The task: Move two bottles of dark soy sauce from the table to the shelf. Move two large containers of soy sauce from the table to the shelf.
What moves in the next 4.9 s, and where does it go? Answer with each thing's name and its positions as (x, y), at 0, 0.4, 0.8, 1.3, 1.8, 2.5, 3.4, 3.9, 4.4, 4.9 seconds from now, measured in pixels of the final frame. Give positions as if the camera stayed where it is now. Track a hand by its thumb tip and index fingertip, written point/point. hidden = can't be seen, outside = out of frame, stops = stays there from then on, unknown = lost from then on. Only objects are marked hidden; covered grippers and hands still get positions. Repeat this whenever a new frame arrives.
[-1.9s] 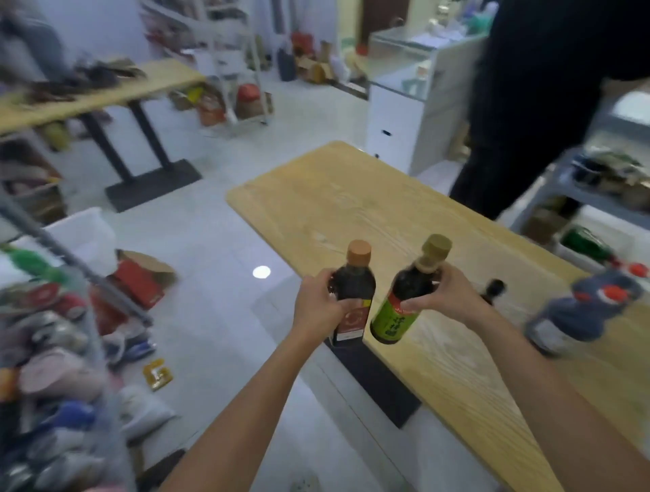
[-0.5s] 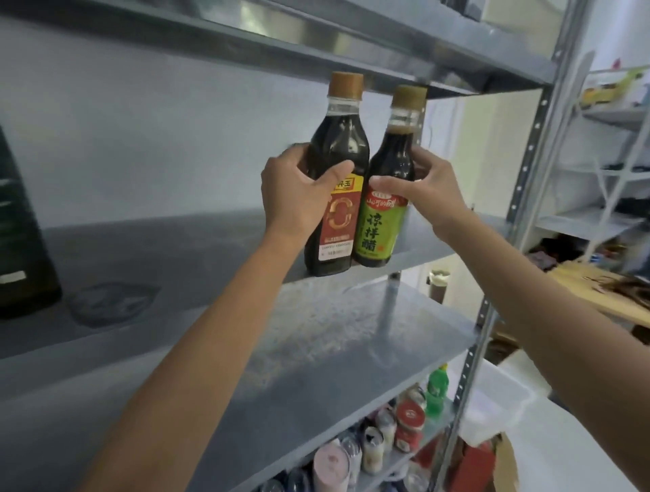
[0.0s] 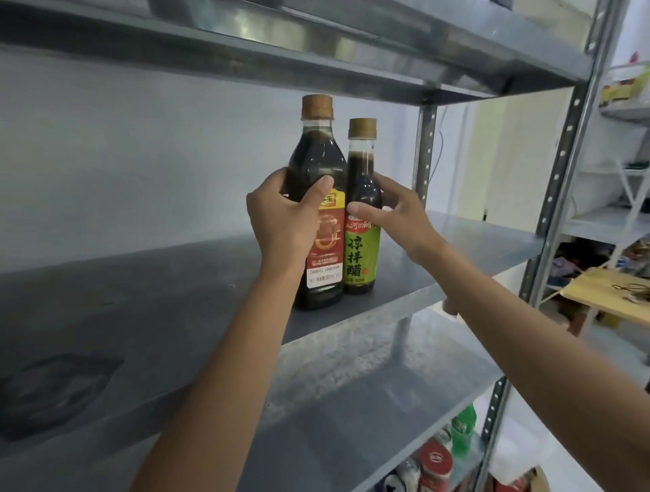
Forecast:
dark vinegar bottle with red and yellow label: (318, 208) (316, 206) (333, 212) stops
left hand: (328, 172)/(314, 176) (328, 213)/(298, 191) (352, 325)/(347, 290) outside unknown
right hand: (349, 204)/(353, 176) (357, 243)/(360, 222) (427, 345)/(425, 315) outside unknown

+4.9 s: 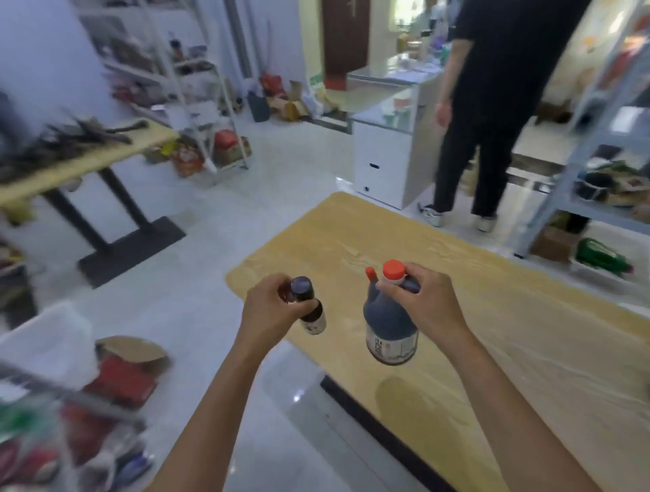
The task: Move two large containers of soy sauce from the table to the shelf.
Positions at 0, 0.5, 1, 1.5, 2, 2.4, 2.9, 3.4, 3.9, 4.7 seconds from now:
small vinegar bottle with black cap and white label: (309, 305) outside outside hidden hidden hidden hidden hidden hidden hidden
vinegar jug with red cap and spout: (391, 317) (51, 297) outside outside hidden hidden hidden hidden hidden hidden
left hand: (313, 300)/(297, 296) outside outside unknown
right hand: (375, 282)/(383, 279) outside/(5, 251) outside unknown

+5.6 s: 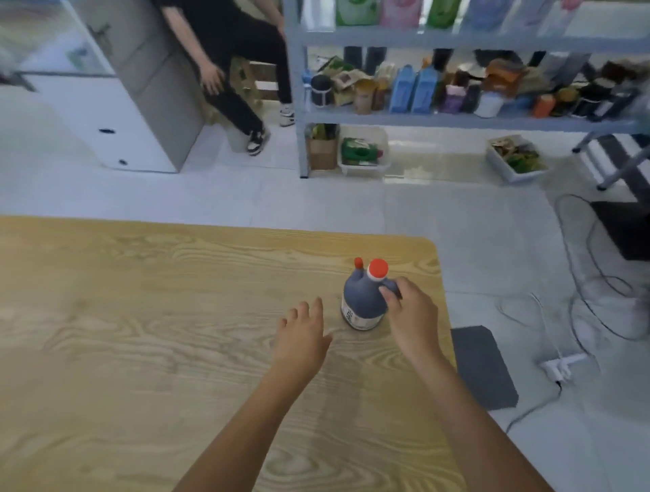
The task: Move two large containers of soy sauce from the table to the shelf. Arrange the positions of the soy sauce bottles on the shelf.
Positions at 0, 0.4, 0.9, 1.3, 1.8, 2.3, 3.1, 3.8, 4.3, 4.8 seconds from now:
vinegar jug with red cap and spout: (366, 295) (349, 322) outside hidden hidden hidden hidden hidden hidden hidden
left hand: (331, 329)/(316, 291) (354, 359)/(336, 311) outside unknown
right hand: (385, 284)/(386, 292) (362, 289)/(367, 297) outside unknown

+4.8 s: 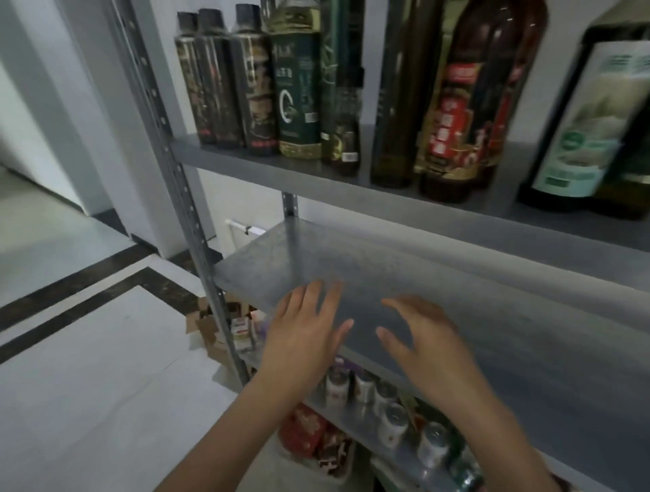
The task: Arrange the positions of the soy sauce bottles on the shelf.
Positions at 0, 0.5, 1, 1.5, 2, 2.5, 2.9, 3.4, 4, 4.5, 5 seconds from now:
soy sauce bottle with mint green cap: (594, 117) (594, 117) (594, 117) (594, 117) (594, 117) (594, 117) (594, 117) (594, 117) outside outside outside
tall green olive oil bottle: (632, 172) (632, 172) (632, 172) (632, 172) (632, 172) (632, 172) (632, 172) outside outside outside outside
left hand: (346, 323)/(330, 289) (258, 218)/(253, 198) (193, 163)/(203, 149) (214, 120)/(203, 92) (221, 120)/(210, 92) (230, 119)/(219, 81) (337, 147)/(337, 94) (559, 162)/(536, 78) (639, 175)/(606, 141) outside (510, 103)/(457, 77)
right hand: (374, 322)/(379, 288) (274, 228)/(282, 205) (203, 179)/(212, 159) (235, 120)/(268, 98) (248, 126)/(274, 106) (324, 137)/(341, 127) (502, 124)/(647, 108) (622, 174)/outside outside outside outside

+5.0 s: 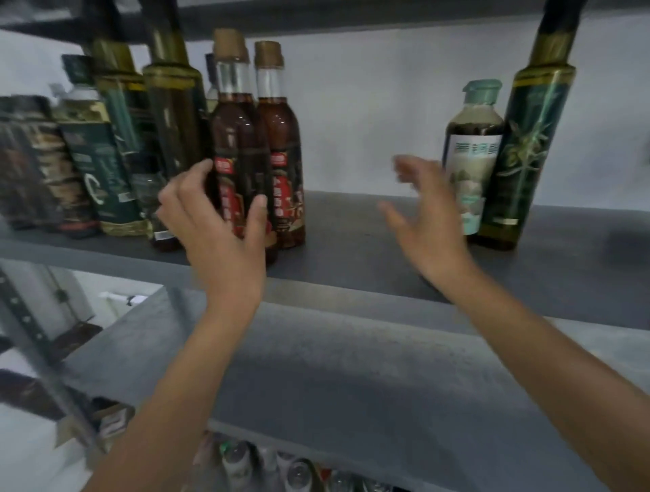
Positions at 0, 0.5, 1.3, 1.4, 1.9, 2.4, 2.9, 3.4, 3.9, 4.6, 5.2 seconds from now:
sesame oil bottle with red and black label: (242, 152) (246, 157) (372, 155) (393, 155) (201, 223) stops
sesame oil bottle with red and black label: (281, 152) (285, 148) (459, 159) (462, 157) (447, 166) (447, 166) (447, 166) (447, 166) (447, 166) (447, 166) hidden
tall green olive oil bottle: (178, 112) (178, 112) (178, 112) (178, 112) (178, 112) (208, 137) (213, 135) (217, 138) (242, 133) (238, 139) (238, 139)
clear yellow oil bottle with green label: (239, 130) (239, 130) (239, 130) (239, 130) (239, 130) (258, 151) (261, 149) (275, 152) (302, 154) (298, 165) (298, 165)
left hand: (256, 191)/(212, 171) (267, 225)/(241, 203) (381, 225)/(366, 201) (399, 227)/(384, 200) (186, 207)/(140, 176) (216, 230)/(202, 211) (227, 230)/(217, 214) (234, 227)/(222, 210) (257, 219)/(247, 205) (133, 219)/(137, 206) (81, 210)/(42, 179)
right hand: (380, 200)/(395, 159) (274, 217)/(277, 192) (432, 234)/(440, 200) (433, 232)/(445, 201) (319, 199)/(335, 168) (236, 208)/(265, 180) (237, 225)/(262, 192) (249, 221)/(279, 200) (277, 225)/(298, 204) (237, 231)/(270, 201) (166, 213)/(193, 199)

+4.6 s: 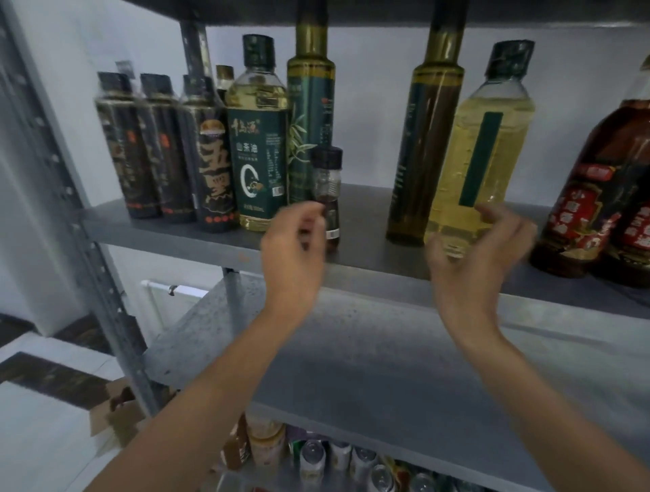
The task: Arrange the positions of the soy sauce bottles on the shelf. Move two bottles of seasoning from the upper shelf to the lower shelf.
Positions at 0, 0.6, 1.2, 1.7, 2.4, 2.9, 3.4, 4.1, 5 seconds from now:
small half-full bottle with black cap and label: (326, 198) (335, 197) (283, 189) stops
tall green olive oil bottle: (310, 117) (310, 117) (310, 117) (313, 121) (239, 321) (274, 387) (292, 353) (240, 350) (240, 350)
black bottle with gold characters: (208, 155) (208, 155) (206, 147) (211, 148) (190, 325) (238, 384) (260, 355) (216, 355) (216, 355)
left hand: (317, 217)/(318, 203) (230, 202)/(188, 166) (234, 200)/(186, 156) (235, 199)/(204, 168) (212, 386)/(195, 339) (248, 400)/(240, 397) (274, 368)/(266, 365) (120, 172)/(62, 142) (157, 186)/(149, 162)
right hand: (428, 235)/(475, 206) (322, 210)/(345, 196) (272, 198)/(316, 160) (280, 196)/(310, 179) (200, 415)/(239, 374) (259, 428)/(276, 429) (277, 381)/(293, 380) (226, 202)/(246, 163) (219, 211)/(266, 184)

